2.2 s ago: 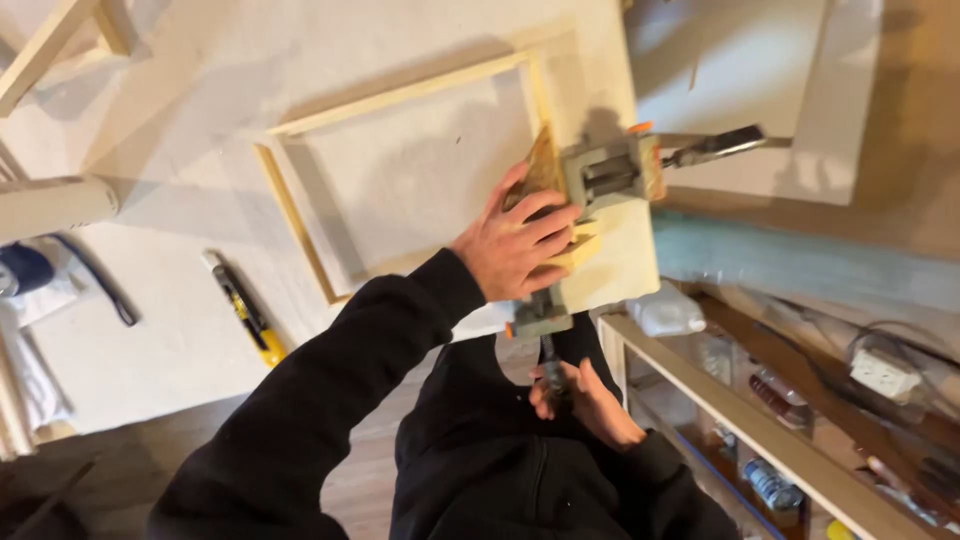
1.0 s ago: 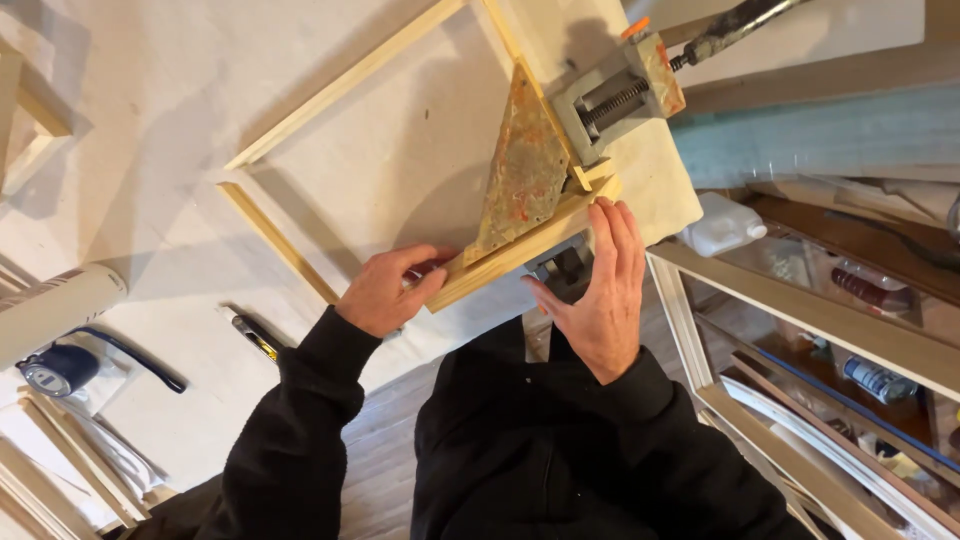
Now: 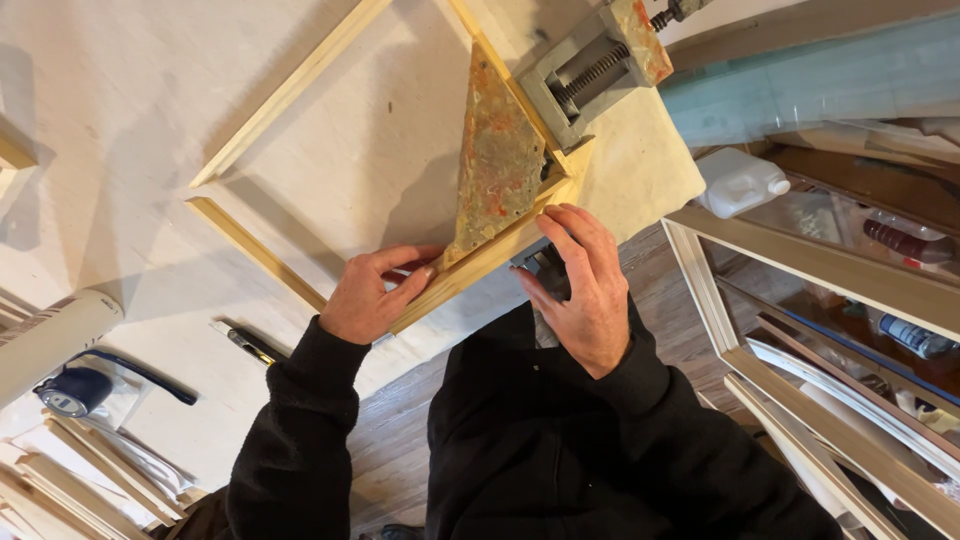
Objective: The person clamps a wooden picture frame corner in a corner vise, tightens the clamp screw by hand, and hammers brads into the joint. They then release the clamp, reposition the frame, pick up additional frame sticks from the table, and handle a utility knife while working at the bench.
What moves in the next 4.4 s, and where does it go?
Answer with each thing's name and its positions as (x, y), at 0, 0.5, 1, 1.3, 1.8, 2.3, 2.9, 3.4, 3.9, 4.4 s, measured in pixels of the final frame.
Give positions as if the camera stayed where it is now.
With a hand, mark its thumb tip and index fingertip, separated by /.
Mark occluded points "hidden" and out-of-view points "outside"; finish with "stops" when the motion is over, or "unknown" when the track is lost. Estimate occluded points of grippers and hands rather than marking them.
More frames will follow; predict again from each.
right hand: (518, 270)/(546, 217) (521, 271)/(549, 216) (521, 269)/(554, 209) (559, 185)/(588, 160) (564, 176)/(583, 168) (563, 176)/(581, 172) (571, 176)/(610, 173) (593, 180)/(571, 169) (577, 192)/(563, 184) (582, 193)/(584, 178)

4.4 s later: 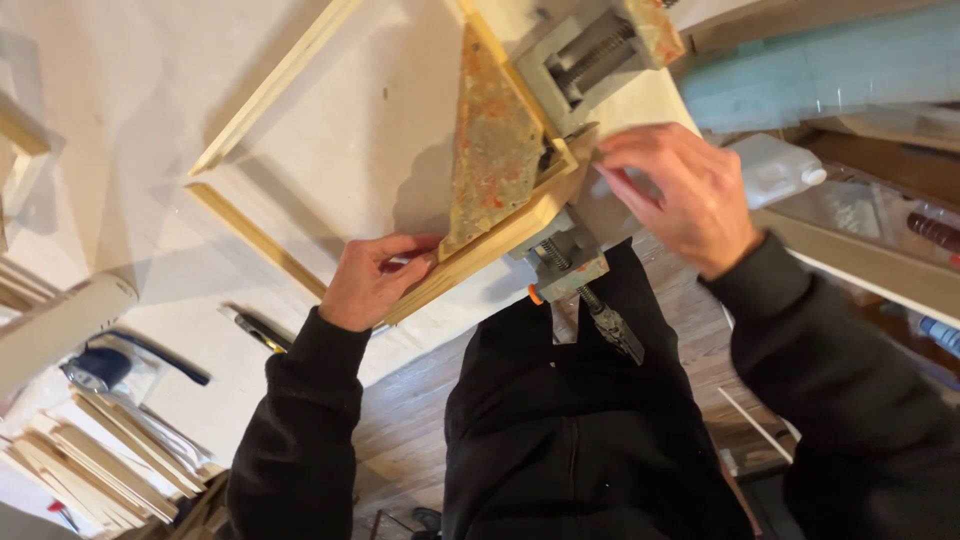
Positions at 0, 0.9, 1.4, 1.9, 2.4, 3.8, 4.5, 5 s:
short wooden spacer stick: (483, 251) (479, 252) (481, 249) (470, 246) (472, 247) (485, 249) (528, 292) (554, 253)
black vise screw handle: (617, 332) (617, 332) (639, 334) (661, 336) (641, 338) (607, 329) (663, 395) (699, 349)
left hand: (426, 260)/(439, 239) (432, 258)/(443, 239) (431, 260)/(443, 237) (429, 261)/(437, 241) (429, 262)/(438, 242) (427, 263)/(438, 241) (635, 286)/(609, 250) (709, 340)/(679, 330)
right hand: (598, 182)/(600, 167) (580, 249)/(541, 209) (580, 263)/(558, 223) (630, 341)/(654, 311) (640, 324)/(622, 309) (595, 320)/(608, 332) (631, 206)/(683, 204) (858, 38)/outside

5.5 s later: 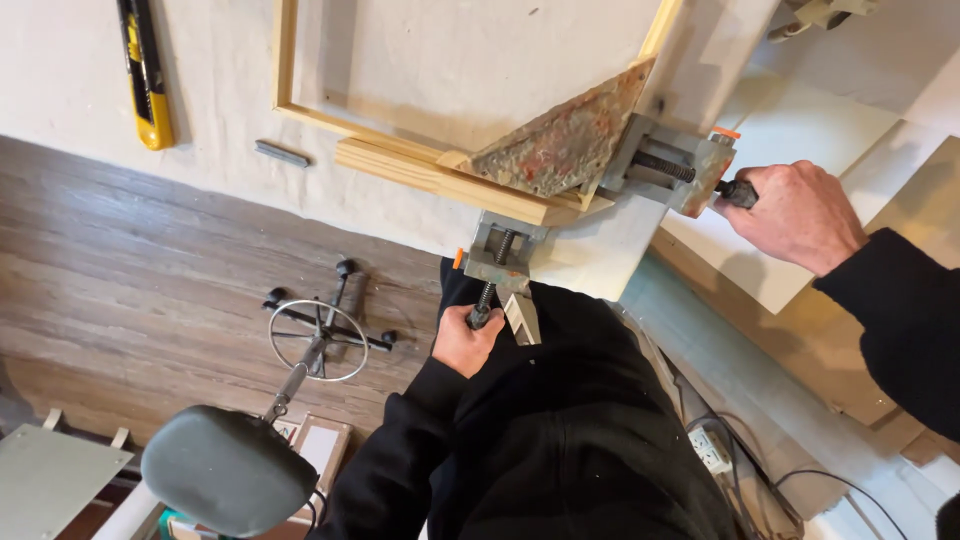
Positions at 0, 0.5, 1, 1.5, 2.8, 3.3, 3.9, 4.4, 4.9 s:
black vise screw handle: (742, 192) (744, 177) (771, 118) stops
gray strip of brads: (282, 153) (282, 153) (282, 153) (254, 177) (249, 285) (267, 284) (309, 129) (288, 160) (288, 160)
single small brad: hidden hidden hidden hidden hidden (293, 293) (374, 226) (314, 221) hidden
left hand: (503, 313)/(492, 332) (495, 296)/(486, 309) (366, 235)/(346, 209) (270, 183)/(267, 160) (255, 306)/(260, 295) (264, 305)/(275, 296) (312, 139)/(311, 118) (269, 228)/(232, 200) (309, 256)/(276, 238)
right hand: (722, 204)/(738, 200) (718, 196)/(738, 191) (744, 181)/(768, 118) (315, 243)/(298, 209) (278, 305)/(264, 285) (302, 309)/(299, 288) (385, 234)/(374, 219) (363, 224)/(364, 252) (354, 255)/(366, 279)

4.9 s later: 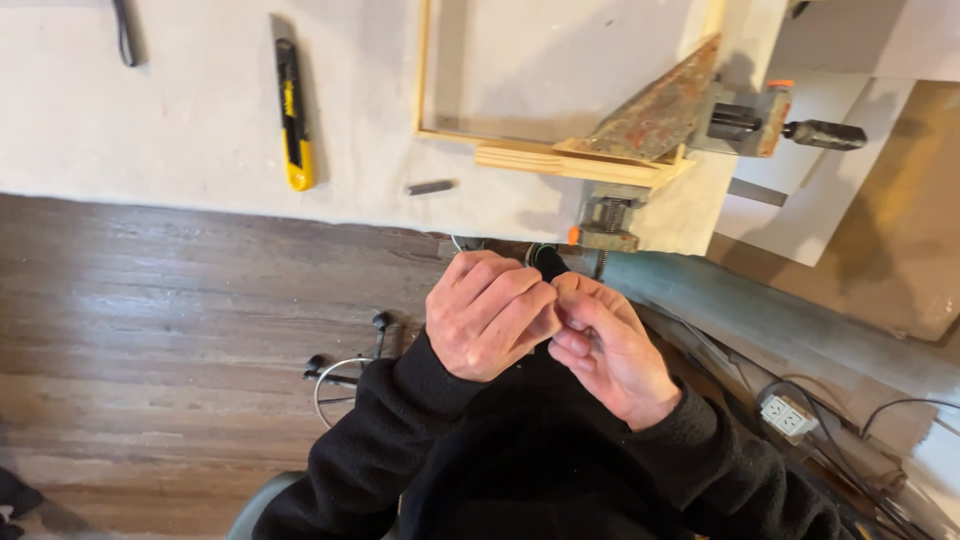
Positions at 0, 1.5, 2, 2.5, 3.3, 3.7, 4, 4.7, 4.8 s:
left hand: (551, 299)/(547, 286) (703, 233)/(708, 216) (701, 225)/(706, 214) (697, 221)/(697, 217) (684, 221)/(681, 224) stops
right hand: (569, 294)/(577, 315) (724, 224)/(722, 210) unknown

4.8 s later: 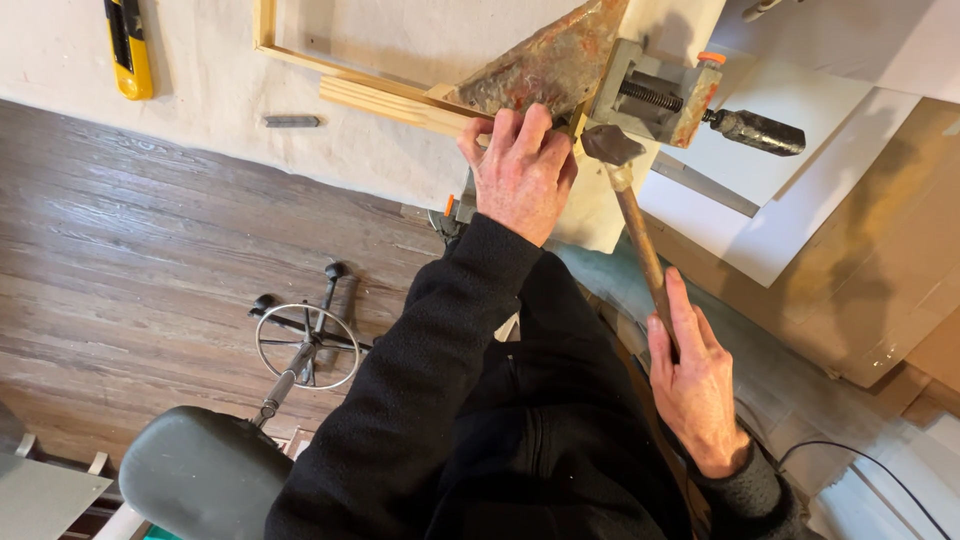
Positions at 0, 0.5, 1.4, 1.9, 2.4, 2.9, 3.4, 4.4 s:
wooden-handled hammer: (639, 233) (638, 232) (675, 240) (700, 216) (632, 213) (692, 197) (637, 202) (683, 196)
left hand: (569, 154)/(561, 152) (568, 154)/(558, 149) (561, 152)/(563, 136) (549, 116)/outside (549, 127)/outside (544, 120)/outside (546, 124)/outside (544, 133)/outside
right hand: (654, 320)/(673, 268) (646, 319)/(667, 269) (673, 321)/(702, 277) (689, 306)/(697, 276) (651, 282)/(664, 263) (658, 282)/(668, 257) (648, 270)/(656, 252) (678, 274)/(690, 247)

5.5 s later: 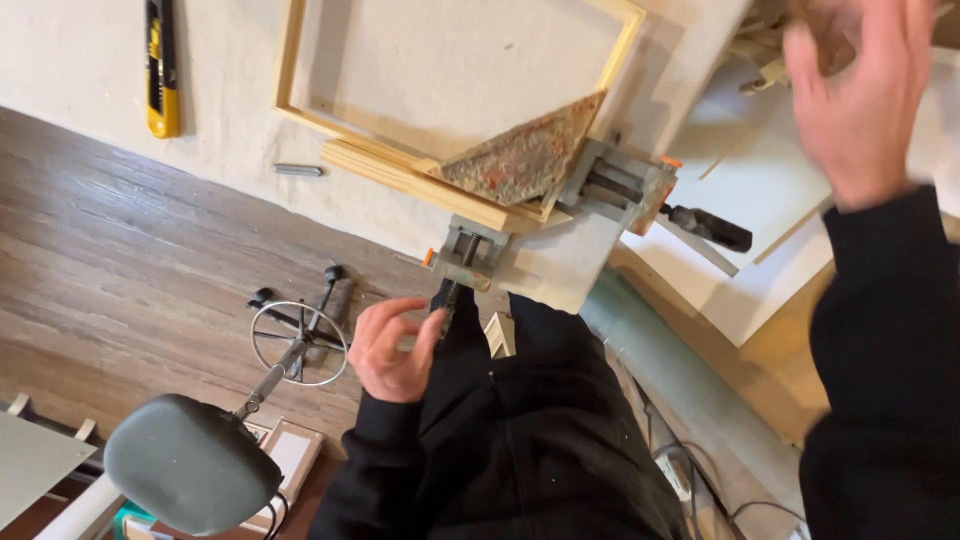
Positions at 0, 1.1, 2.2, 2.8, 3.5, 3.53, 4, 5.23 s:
light wooden picture frame: (458, 72) (458, 72) (458, 72) (458, 72) (458, 72) (458, 72) (458, 72) outside
rusty triangular plate: (530, 156) (530, 156) (530, 156) (530, 156) (538, 152) (537, 152) (433, 80) (539, 21)
black vise screw handle: (446, 315) (462, 321) (458, 325) hidden hidden hidden (430, 337) (430, 337)
black vise screw handle: (713, 229) (720, 217) (739, 215) (706, 216) stops
left hand: (452, 306)/(429, 311) (486, 323)/(475, 314) (474, 327)/(450, 312) (459, 294)/(420, 265) (534, 205)/(507, 121) (532, 205)/(507, 123) (452, 140)/(407, 57) outside

